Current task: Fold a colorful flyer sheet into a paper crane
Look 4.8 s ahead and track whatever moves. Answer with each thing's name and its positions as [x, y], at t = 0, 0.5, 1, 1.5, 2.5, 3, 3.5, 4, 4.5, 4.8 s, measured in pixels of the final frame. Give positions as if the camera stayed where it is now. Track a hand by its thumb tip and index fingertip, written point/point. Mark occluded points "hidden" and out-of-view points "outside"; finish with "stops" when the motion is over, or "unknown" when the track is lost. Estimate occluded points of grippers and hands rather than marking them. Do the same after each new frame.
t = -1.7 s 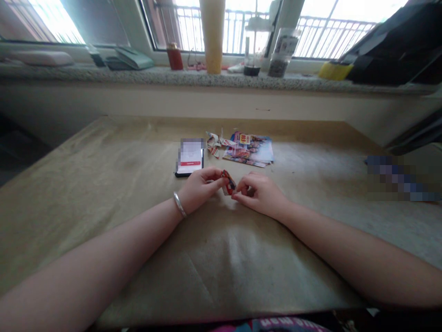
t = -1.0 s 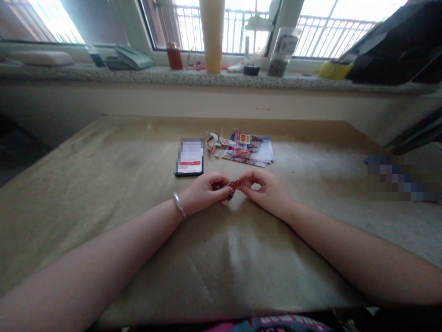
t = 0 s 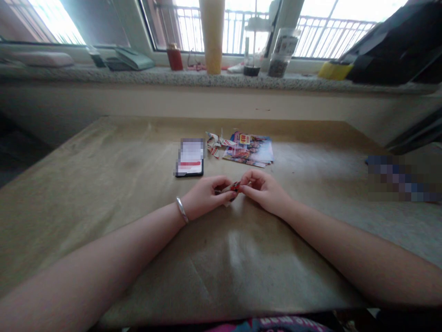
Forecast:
folded paper crane: [233, 188] [231, 193] [232, 192] [230, 189] [230, 182] [228, 180] [228, 180] [229, 181] stops
left hand: [237, 195]/[233, 196] [237, 196]/[229, 200] [238, 196]/[228, 200] [238, 194]/[233, 194] [235, 187]/[231, 191] [235, 184]/[232, 186] [235, 184]/[232, 186] [236, 185]/[233, 187] [233, 185]/[234, 185] [237, 187]/[235, 184]

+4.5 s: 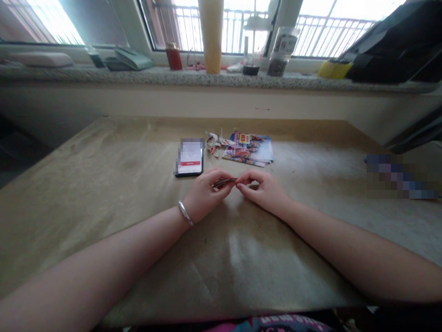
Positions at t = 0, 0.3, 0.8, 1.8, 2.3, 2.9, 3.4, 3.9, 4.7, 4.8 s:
folded paper crane: [229, 183] [230, 183] [231, 184] [229, 187] [232, 178] [233, 179] [232, 174] [235, 175] [239, 183] [238, 181]
left hand: [232, 185]/[234, 185] [237, 186]/[234, 184] [237, 184]/[234, 183] [236, 179]/[231, 180] [239, 188]/[236, 176] [230, 188]/[227, 191] [231, 185]/[230, 183] [231, 180]/[236, 180] [234, 183]/[232, 181] [233, 181]/[229, 180]
right hand: [238, 186]/[237, 187] [241, 184]/[240, 186] [239, 183]/[240, 185] [233, 191]/[235, 191] [237, 186]/[239, 189] [233, 189]/[237, 190] [232, 181]/[239, 183] [233, 177]/[237, 179] [240, 176]/[243, 179] [240, 176]/[242, 179]

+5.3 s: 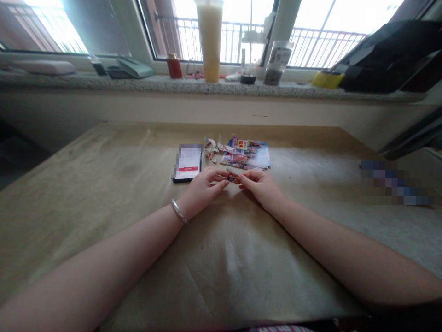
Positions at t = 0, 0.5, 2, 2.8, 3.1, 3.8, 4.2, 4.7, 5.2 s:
left hand: [230, 183]/[230, 177] [230, 182]/[231, 184] [230, 180]/[226, 185] [231, 179]/[226, 186] [231, 178]/[225, 183] [231, 179]/[223, 188] [229, 178]/[221, 186] stops

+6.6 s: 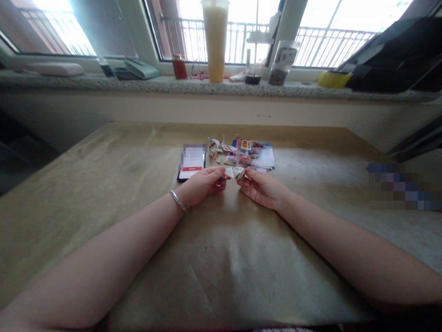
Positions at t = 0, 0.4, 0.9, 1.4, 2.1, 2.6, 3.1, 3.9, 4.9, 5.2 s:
folded paper crane: [235, 172] [236, 171] [236, 167] [236, 168] [245, 160] [237, 158] [222, 157] [218, 153] stops
left hand: [229, 170]/[226, 179] [228, 171]/[224, 179] [222, 166]/[219, 174] [227, 168]/[227, 178] [234, 185]/[230, 194] [230, 190]/[228, 189] stops
right hand: [242, 168]/[242, 172] [244, 164]/[243, 169] [250, 159]/[250, 169] [247, 169]/[253, 169] [252, 164]/[257, 167] [242, 160]/[245, 162] [228, 155]/[229, 157] [237, 158]/[236, 152] [254, 162]/[255, 164] [255, 166]/[255, 169]

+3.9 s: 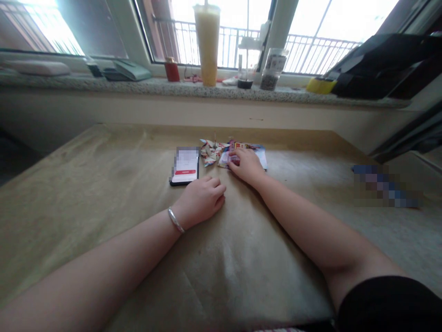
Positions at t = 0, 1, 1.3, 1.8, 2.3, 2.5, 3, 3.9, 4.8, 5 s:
colorful flyer sheet: [244, 154] [245, 156] [246, 158] [237, 176] [237, 193] [237, 196] [238, 200] [242, 210] [246, 218] [246, 218]
left hand: [223, 196]/[219, 197] [221, 195]/[220, 195] [221, 195]/[220, 196] [220, 190]/[228, 183] [226, 196]/[230, 184] [225, 198]/[229, 184] [224, 204]/[226, 186] [215, 213]/[231, 204] [221, 220]/[236, 217] [224, 219]/[236, 216]
right hand: [230, 162]/[229, 156] [247, 166]/[248, 168] [247, 170]/[248, 173] [247, 189]/[246, 192] [254, 203]/[251, 207] [257, 206]/[256, 210] [262, 206]/[264, 209] [261, 199]/[264, 199] [249, 195]/[250, 197] [249, 194]/[250, 196]

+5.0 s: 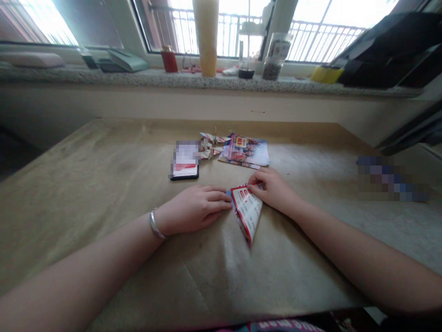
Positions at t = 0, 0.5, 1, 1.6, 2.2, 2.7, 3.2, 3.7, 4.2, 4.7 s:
left hand: [223, 212]/[236, 209] [220, 205]/[234, 202] [219, 205]/[236, 198] [221, 204]/[234, 201] [220, 205]/[232, 198] [220, 204]/[231, 199] [227, 207]/[236, 199] [233, 207]/[236, 201] [235, 208]/[237, 202] [235, 212]/[242, 203]
right hand: [250, 186]/[251, 189] [247, 185]/[248, 187] [245, 184]/[247, 186] [249, 203]/[240, 197] [246, 210]/[234, 195] [245, 209]/[234, 196] [246, 209]/[237, 196] [245, 205]/[239, 196] [247, 206]/[243, 196] [247, 207]/[245, 196]

